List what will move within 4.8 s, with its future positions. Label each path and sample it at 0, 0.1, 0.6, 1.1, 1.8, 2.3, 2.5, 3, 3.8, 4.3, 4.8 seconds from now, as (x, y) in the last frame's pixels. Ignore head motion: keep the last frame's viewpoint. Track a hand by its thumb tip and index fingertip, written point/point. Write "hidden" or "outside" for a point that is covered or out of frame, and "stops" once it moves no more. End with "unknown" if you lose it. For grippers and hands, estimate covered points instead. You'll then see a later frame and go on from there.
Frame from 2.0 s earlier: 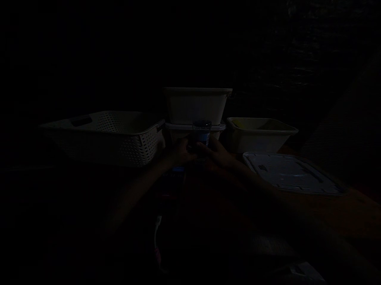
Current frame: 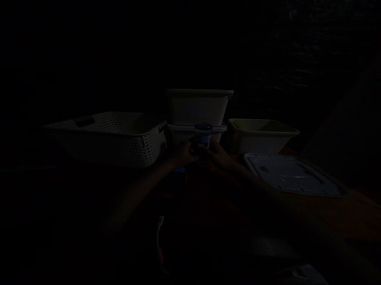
clear plastic water bottle with blue label and cap: (203, 144) (203, 144) (201, 144) (202, 144) (200, 145) (200, 146) (200, 146) (199, 146) (186, 134) (182, 125) (184, 135)
left hand: (200, 157)/(196, 149) (201, 157)/(197, 149) (201, 156)/(199, 146) (200, 157)/(195, 150) (200, 161)/(200, 142) (203, 146)/(201, 141) (202, 146)/(200, 142) (202, 147)/(196, 136) (178, 119)/(181, 120) (176, 117)/(179, 114) (180, 119)/(187, 123)
right hand: (199, 146)/(197, 141) (199, 146)/(198, 141) (198, 146)/(197, 140) (199, 146)/(196, 141) (196, 155)/(196, 143) (195, 157)/(193, 146) (196, 156)/(193, 146) (197, 162)/(192, 147) (194, 165)/(190, 159) (207, 141)/(203, 141) (197, 163)/(197, 157)

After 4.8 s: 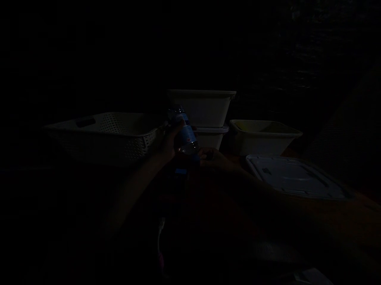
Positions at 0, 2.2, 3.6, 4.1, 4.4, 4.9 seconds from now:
clear plastic water bottle with blue label and cap: (186, 136) (196, 132) (204, 133) stops
left hand: (182, 119)/(189, 123) (191, 142)/(194, 121) (199, 143)/(192, 123) stops
right hand: (199, 164)/(198, 159) (229, 130)/(215, 138) (211, 136)/(214, 129) (210, 137)/(212, 134) (209, 138)/(211, 135) (213, 145)/(222, 120)

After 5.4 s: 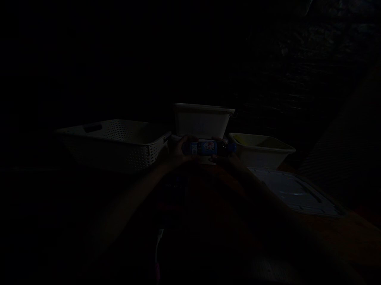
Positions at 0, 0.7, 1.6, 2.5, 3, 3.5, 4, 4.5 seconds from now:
clear plastic water bottle with blue label and cap: (207, 147) (206, 147) (210, 151) (207, 157) (204, 160) stops
left hand: (200, 157)/(197, 140) (198, 155)/(196, 141) (207, 168)/(207, 157) (206, 173)/(208, 163) (203, 175)/(204, 167) (202, 177)/(203, 171) stops
right hand: (213, 158)/(214, 139) (211, 155)/(214, 138) (209, 149)/(212, 140) (204, 154)/(208, 145) (202, 159)/(204, 147) (201, 163)/(202, 150) (199, 164)/(201, 154) (199, 165)/(201, 154)

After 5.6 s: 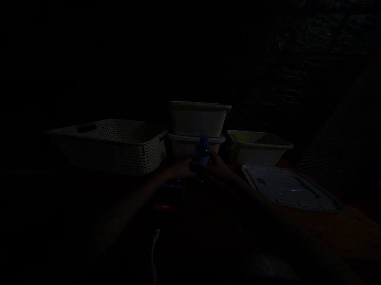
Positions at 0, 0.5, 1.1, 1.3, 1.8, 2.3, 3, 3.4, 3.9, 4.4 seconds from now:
left hand: (200, 176)/(198, 172) (200, 174)/(199, 170) (200, 175)/(199, 172) (200, 175)/(199, 172) (199, 174)/(196, 170) (197, 173)/(196, 168) (202, 167)/(200, 164) (200, 167)/(197, 161) stops
right hand: (196, 165)/(198, 152) (197, 164)/(199, 150) (196, 164)/(199, 152) (196, 164)/(199, 152) (197, 165)/(198, 150) (196, 165)/(197, 150) (206, 164)/(201, 150) (199, 162)/(198, 154) stops

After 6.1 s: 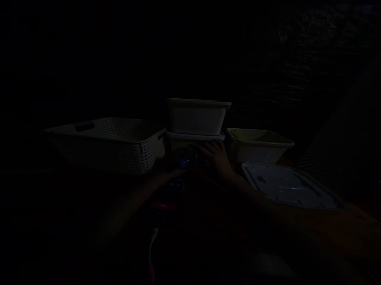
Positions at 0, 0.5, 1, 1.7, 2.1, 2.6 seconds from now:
clear plastic water bottle with blue label and cap: (195, 158) (196, 156) (196, 155) (205, 155) stops
right hand: (199, 159)/(190, 145) (198, 164)/(192, 145) (197, 164)/(196, 143) (198, 155)/(203, 143) (199, 154)/(202, 146) (199, 153)/(202, 147)

